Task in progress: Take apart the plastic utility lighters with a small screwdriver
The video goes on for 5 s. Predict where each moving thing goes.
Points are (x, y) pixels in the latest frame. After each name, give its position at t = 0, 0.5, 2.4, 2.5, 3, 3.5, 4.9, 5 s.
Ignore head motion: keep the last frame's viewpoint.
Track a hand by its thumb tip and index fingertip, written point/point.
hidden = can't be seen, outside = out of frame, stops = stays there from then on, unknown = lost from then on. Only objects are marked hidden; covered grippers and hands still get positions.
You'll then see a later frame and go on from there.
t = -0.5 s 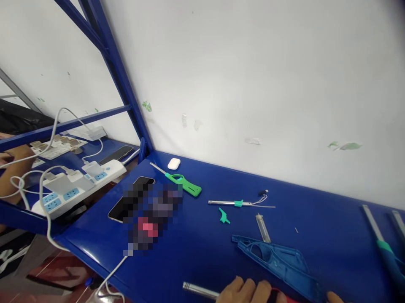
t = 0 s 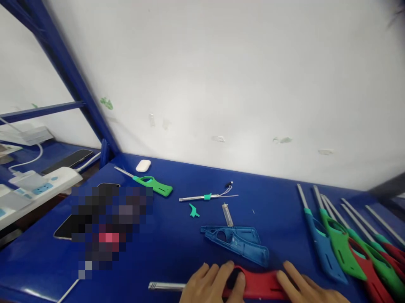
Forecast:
red utility lighter: hidden (243, 282) (242, 279) (243, 281) (236, 278) (231, 284) (249, 299) (246, 285)
small purple-handled screwdriver: hidden hidden (306, 285) (306, 284) outside (295, 263) (277, 216) (277, 216)

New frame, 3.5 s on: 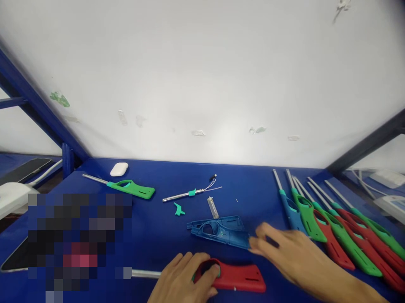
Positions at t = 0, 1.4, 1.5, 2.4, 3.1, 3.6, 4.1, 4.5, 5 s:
red utility lighter: (219, 275) (234, 286) (231, 274) (227, 273) (228, 279) (225, 280) (228, 275) (226, 276) (229, 257)
small purple-handled screwdriver: (273, 242) (256, 202) stops
red lighter casing half: hidden hidden hidden hidden hidden (238, 271) (188, 213) stops
clear lighter fuel tank: hidden hidden hidden hidden hidden hidden (246, 271) (260, 258) (250, 274)
green lighter trigger: hidden hidden hidden (232, 275) (231, 277) (230, 275) (228, 274) (227, 275) (230, 266)
left hand: (209, 282)/(216, 268) (222, 298)/(217, 280) (222, 287)/(219, 269) (199, 280)/(218, 261) (208, 298)/(219, 283) (188, 268)/(205, 257) (207, 265)/(220, 248) (207, 262)/(227, 257) (221, 268)/(244, 265)
right hand: (261, 242)/(248, 244) (278, 290)/(248, 272) (269, 284)/(248, 269) (248, 285)/(236, 263) (246, 286)/(236, 260) (248, 289)/(243, 246) (253, 273)/(243, 263) (267, 264)/(259, 258) (255, 275)/(245, 270)

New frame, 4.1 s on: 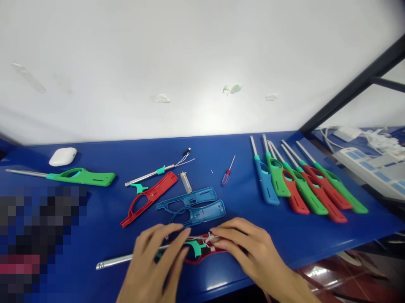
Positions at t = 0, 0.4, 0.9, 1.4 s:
red utility lighter: (195, 249) (195, 249) (195, 233) (197, 231)
clear lighter fuel tank: (214, 241) (228, 226) (216, 245) (214, 242)
green lighter trigger: (196, 247) (196, 248) (197, 241) (198, 234)
left hand: (173, 244)/(186, 226) (176, 240)/(196, 232) (188, 244)/(210, 238) (194, 255)/(207, 244)
right hand: (220, 241)/(211, 233) (235, 230)/(227, 227) (220, 245)/(211, 242) (217, 245)/(210, 243)

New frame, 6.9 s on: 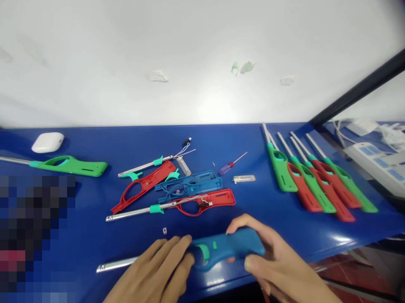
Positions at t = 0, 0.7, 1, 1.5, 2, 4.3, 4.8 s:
small purple-handled screwdriver: (231, 165) (231, 165) (231, 165) (231, 165) (226, 170) (257, 233) (249, 239)
blue utility lighter: (204, 252) (198, 246) (197, 247) (196, 246) (188, 254) hidden (191, 253)
left hand: (179, 284)/(192, 260) (177, 257)/(187, 255) (174, 257)/(181, 262) (171, 255)/(183, 258) (173, 261)/(185, 242) unknown
right hand: (233, 253)/(226, 234) (232, 244)/(223, 223) (234, 246)/(224, 223) (237, 247)/(227, 218) (238, 169)/(223, 167) (271, 233)/(266, 244) (283, 253)/(279, 258)

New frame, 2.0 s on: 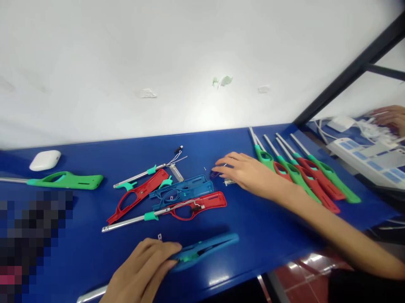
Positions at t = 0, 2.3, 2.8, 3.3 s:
small purple-handled screwdriver: (216, 174) (237, 227) (235, 235) (238, 240)
right hand: (228, 172)/(214, 171) (254, 228)/(246, 236) (266, 245)/(264, 251) (257, 243)/(257, 251)

